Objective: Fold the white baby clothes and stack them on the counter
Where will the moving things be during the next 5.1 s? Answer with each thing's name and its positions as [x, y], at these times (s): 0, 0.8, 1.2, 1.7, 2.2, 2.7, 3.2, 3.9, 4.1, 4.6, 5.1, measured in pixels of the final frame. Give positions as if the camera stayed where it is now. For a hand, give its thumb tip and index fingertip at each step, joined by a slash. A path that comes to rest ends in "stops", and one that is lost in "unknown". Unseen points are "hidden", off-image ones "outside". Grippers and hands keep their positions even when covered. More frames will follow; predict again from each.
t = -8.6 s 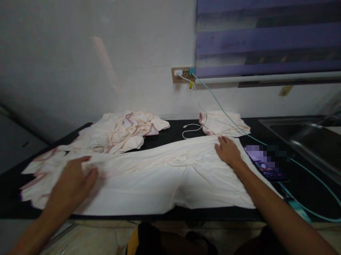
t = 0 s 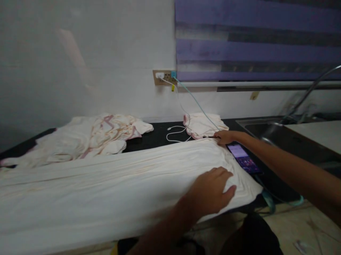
white baby pants: [117, 191] [135, 197] [139, 199] [146, 196] [149, 195] [146, 197] [142, 201] [143, 204] [143, 205] [140, 205] [141, 205]
left hand: [234, 192]/[233, 180] [254, 207]/[243, 181] [255, 206]/[248, 178] [250, 205]/[244, 186] unknown
right hand: [221, 145]/[215, 141] [236, 158]/[228, 156] [260, 192]/[247, 191] [272, 202]/[255, 197] [270, 212]/[250, 198] [246, 197]/[230, 185] [214, 162]/[212, 155] [228, 181]/[220, 171] [238, 200]/[229, 193] [247, 214]/[237, 200] [212, 163]/[210, 155]

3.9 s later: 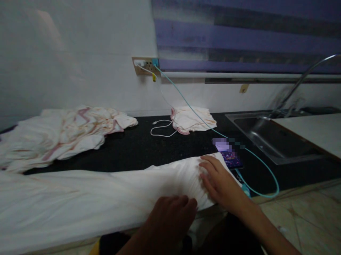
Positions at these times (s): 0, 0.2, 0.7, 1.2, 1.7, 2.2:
white baby pants: [107, 203] [108, 204] [106, 204] [104, 204] [106, 190] [104, 184]
left hand: [186, 219]/[189, 216] [192, 218]/[191, 214] [172, 218]/[167, 208] [158, 187]/[156, 189] [152, 172]/[151, 159] [151, 180]/[150, 177]
right hand: [204, 175]/[198, 166] [212, 194]/[205, 187] [220, 208]/[212, 194] [190, 157]/[191, 149] [198, 165]/[195, 161] [196, 166]/[194, 157]

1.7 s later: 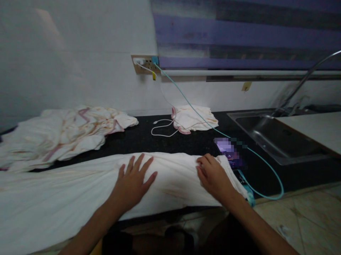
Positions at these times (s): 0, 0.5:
left hand: [153, 173]/[152, 159] [152, 181]/[151, 178]

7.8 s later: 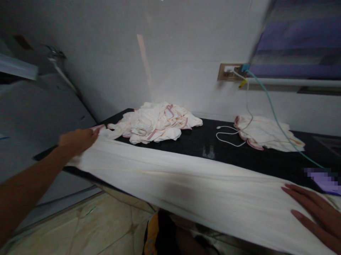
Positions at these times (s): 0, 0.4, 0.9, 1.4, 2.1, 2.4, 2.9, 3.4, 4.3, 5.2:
white baby pants: hidden [184, 185] [203, 183] [210, 184] [223, 188] [226, 189] [238, 190] [232, 191] [184, 181] [181, 181]

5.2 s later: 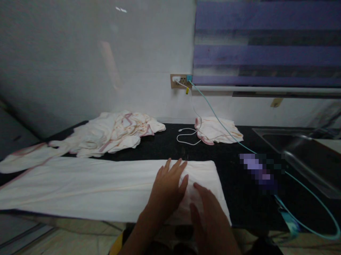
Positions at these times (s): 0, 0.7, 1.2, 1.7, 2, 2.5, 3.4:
white baby pants: [120, 190] [123, 187] [146, 183] [155, 183] [159, 183] [167, 184] [150, 183]
left hand: [184, 177]/[186, 164] [196, 183]/[194, 167] [219, 182]/[214, 166] [244, 164]/[250, 160] [244, 167]/[247, 163] [243, 166]/[248, 166] [223, 142]/[220, 136]
right hand: [190, 210]/[190, 186] [204, 194]/[203, 178] [250, 198]/[251, 181] [274, 228]/[272, 238] [269, 219]/[270, 243] [276, 221]/[265, 229] [241, 206]/[238, 204]

